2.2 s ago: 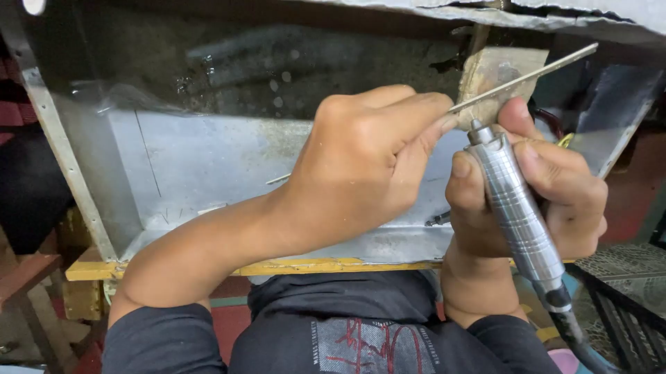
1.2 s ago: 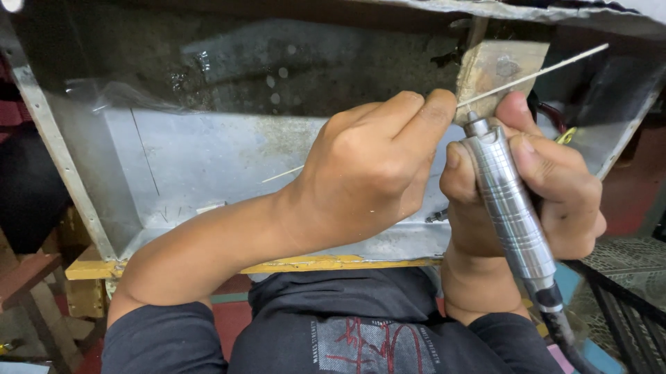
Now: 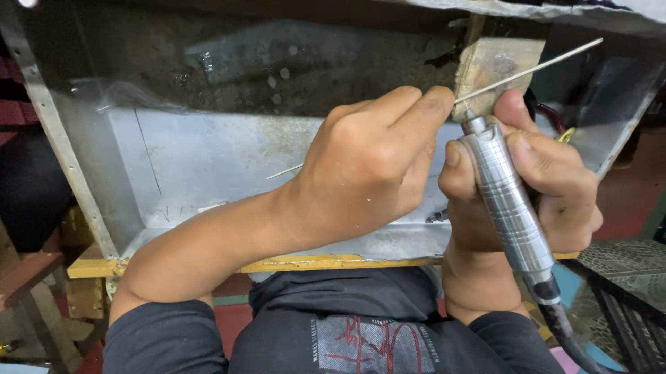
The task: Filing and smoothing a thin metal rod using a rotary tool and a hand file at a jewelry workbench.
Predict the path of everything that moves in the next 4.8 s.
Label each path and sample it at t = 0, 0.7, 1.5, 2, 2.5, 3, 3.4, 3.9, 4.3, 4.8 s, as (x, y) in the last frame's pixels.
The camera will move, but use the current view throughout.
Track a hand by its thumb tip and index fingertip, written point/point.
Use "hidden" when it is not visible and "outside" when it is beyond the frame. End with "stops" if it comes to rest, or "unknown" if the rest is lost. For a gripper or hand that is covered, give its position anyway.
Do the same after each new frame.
thin flat metal strip: (469, 97) (469, 98) (471, 95) (482, 90) stops
left hand: (418, 128)/(443, 111) (412, 126)/(444, 107) (412, 124)/(446, 107) (421, 117)/(437, 122) (423, 123)/(445, 105) (417, 122)/(446, 111) (433, 120)/(448, 103) (421, 122)/(449, 103) (436, 122)/(449, 100) (416, 120)/(444, 108)

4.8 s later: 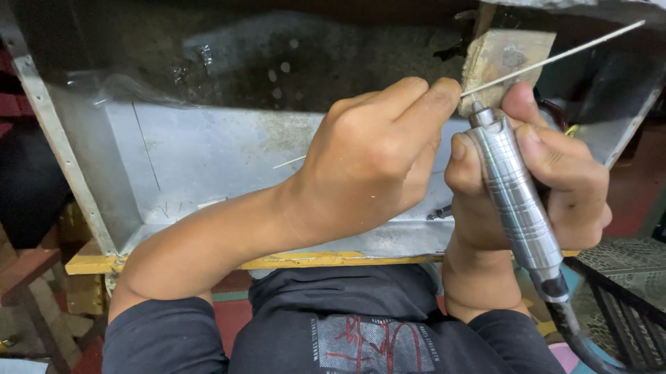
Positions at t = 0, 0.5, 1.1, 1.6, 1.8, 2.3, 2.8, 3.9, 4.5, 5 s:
thin flat metal strip: (494, 83) (499, 78) (507, 77) (510, 77) stops
left hand: (420, 114)/(450, 101) (425, 113)/(452, 106) (426, 113)/(450, 109) (434, 118)/(453, 99) (438, 115)/(453, 98) (436, 117)/(451, 100) (431, 116)/(457, 94) (425, 118)/(454, 96) (429, 115)/(455, 91) (440, 107)/(422, 138)
right hand: (460, 143)/(526, 154) (471, 142)/(533, 154) (471, 143)/(532, 155) (468, 146)/(530, 152) (463, 145)/(527, 152) (463, 148)/(529, 150) (463, 116)/(526, 149) (462, 141)/(529, 155) (462, 139)/(529, 155) (473, 141)/(535, 155)

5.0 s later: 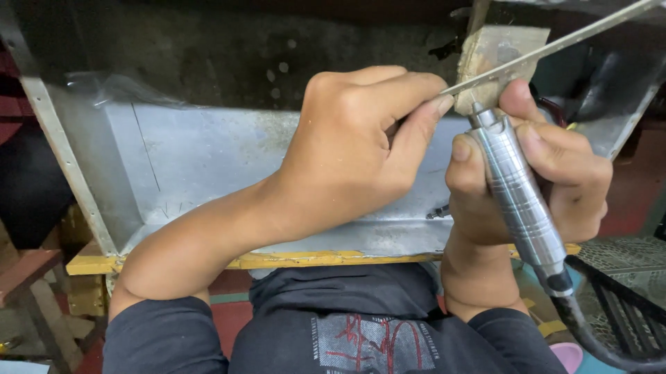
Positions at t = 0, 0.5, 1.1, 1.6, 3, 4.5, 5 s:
thin flat metal strip: (508, 69) (513, 69) (513, 68) (515, 70) (516, 67) (528, 63) (523, 63)
silver rotary tool handpiece: (519, 193) (514, 189) (510, 187) (514, 193) (507, 188) (518, 192) (514, 188)
left hand: (435, 102)/(417, 132) (421, 110)/(440, 109) (435, 112)/(451, 90) (423, 113)/(449, 95) (435, 114)/(450, 90) (429, 107)/(448, 107) (426, 111)/(450, 94)
right hand: (469, 136)/(530, 149) (466, 140)/(528, 151) (455, 146)/(523, 149) (460, 138)/(525, 150) (451, 143)/(523, 146) (469, 143)/(532, 151) (460, 138)/(526, 147)

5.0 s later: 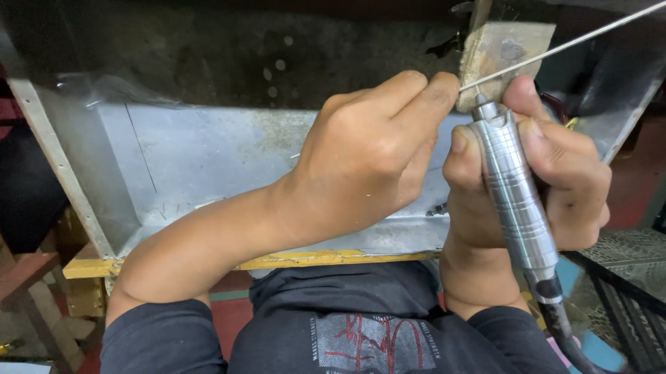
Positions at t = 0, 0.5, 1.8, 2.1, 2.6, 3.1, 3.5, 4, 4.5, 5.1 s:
thin flat metal strip: (526, 62) (528, 64) (535, 61) (537, 60) stops
left hand: (425, 111)/(450, 94) (418, 112)/(450, 95) (426, 112)/(453, 88) (424, 114)/(450, 97) (421, 117)/(452, 99) (425, 112)/(445, 117) (431, 114)/(447, 102) (422, 114)/(451, 95) (426, 111)/(454, 91) (429, 116)/(451, 96)
right hand: (460, 140)/(529, 149) (462, 139)/(530, 149) (459, 131)/(526, 150) (462, 134)/(529, 149) (464, 140)/(532, 148) (466, 143)/(532, 152) (461, 139)/(528, 150) (460, 141)/(529, 151) (457, 123)/(526, 145) (457, 140)/(526, 153)

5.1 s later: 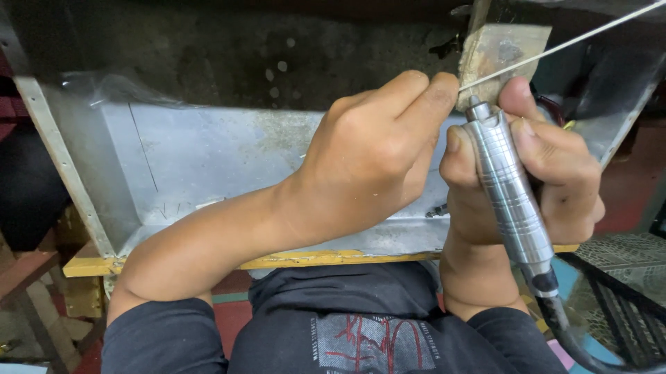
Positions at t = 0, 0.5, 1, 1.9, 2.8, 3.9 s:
thin flat metal strip: (534, 58) (536, 58) (539, 59) (548, 58) (544, 62) hidden
silver rotary tool handpiece: (510, 189) (512, 190) (519, 192) (515, 192) (512, 186) (602, 151)
left hand: (427, 115)/(448, 95) (421, 115)/(448, 97) (424, 119)/(445, 102) (420, 111)/(452, 94) (423, 109)/(455, 90) (373, 210)/(428, 180)
right hand: (454, 137)/(521, 150) (457, 130)/(522, 147) (466, 139)/(531, 149) (458, 140)/(526, 147) (454, 130)/(522, 143) (564, 73)/(549, 127)

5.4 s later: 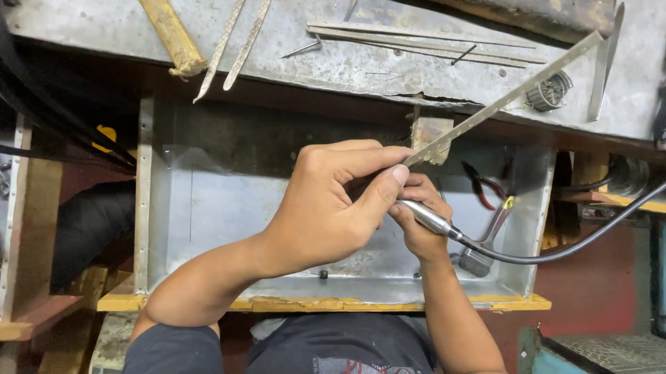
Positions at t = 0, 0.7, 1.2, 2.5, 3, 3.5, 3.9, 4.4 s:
thin flat metal strip: (481, 115) (460, 113) (460, 113) (458, 121) (454, 122) stops
silver rotary tool handpiece: (425, 214) (498, 205) (453, 197) (449, 191) (446, 190) (452, 196) (449, 195) (447, 192)
left hand: (399, 170)/(418, 160) (402, 148)/(408, 152) (402, 149)/(408, 153) (388, 161)/(405, 147) (389, 159)/(406, 146) (393, 158)/(407, 154) (397, 154)/(402, 158) (391, 159)/(404, 156)
right hand: (391, 207)/(397, 195) (465, 191)/(502, 177) (419, 181)/(451, 169) (415, 170)/(450, 170) (413, 169)/(447, 170) (420, 173)/(454, 174) stops

